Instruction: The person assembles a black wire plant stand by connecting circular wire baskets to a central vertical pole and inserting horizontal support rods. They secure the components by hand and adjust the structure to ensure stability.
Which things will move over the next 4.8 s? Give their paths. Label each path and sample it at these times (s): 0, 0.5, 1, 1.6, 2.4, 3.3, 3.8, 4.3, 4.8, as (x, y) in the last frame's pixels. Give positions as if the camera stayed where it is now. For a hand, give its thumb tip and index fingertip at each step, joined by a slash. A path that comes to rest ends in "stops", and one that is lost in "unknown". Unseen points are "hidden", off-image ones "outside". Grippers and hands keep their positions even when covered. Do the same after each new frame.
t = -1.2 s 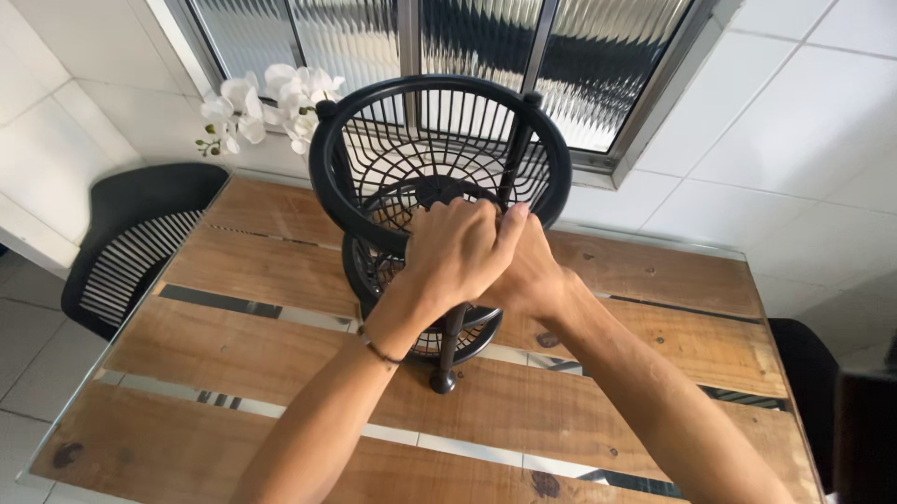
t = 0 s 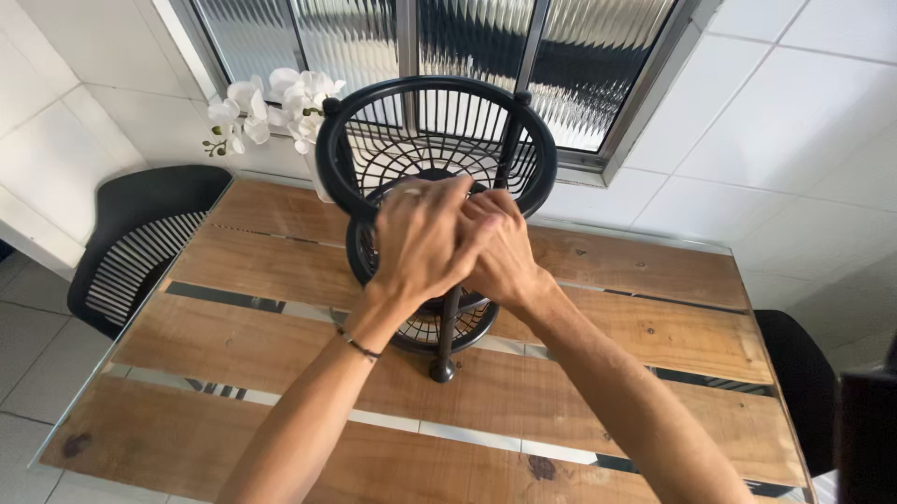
black tiered wire basket stand: (432, 218) (448, 231) (448, 233) (470, 220) (473, 233) stops
left hand: (488, 214)/(466, 187) (403, 214)/(385, 190) (416, 245)/(412, 200) (468, 259)/(462, 191) (476, 260)/(449, 187) (473, 262)/(441, 189) stops
right hand: (453, 247)/(447, 217) (502, 257)/(497, 226) (574, 236)/(567, 196) (524, 269)/(527, 202) (494, 258)/(526, 198) (500, 258)/(539, 202) (501, 257)/(533, 204) (500, 260)/(535, 206) (500, 260)/(540, 205)

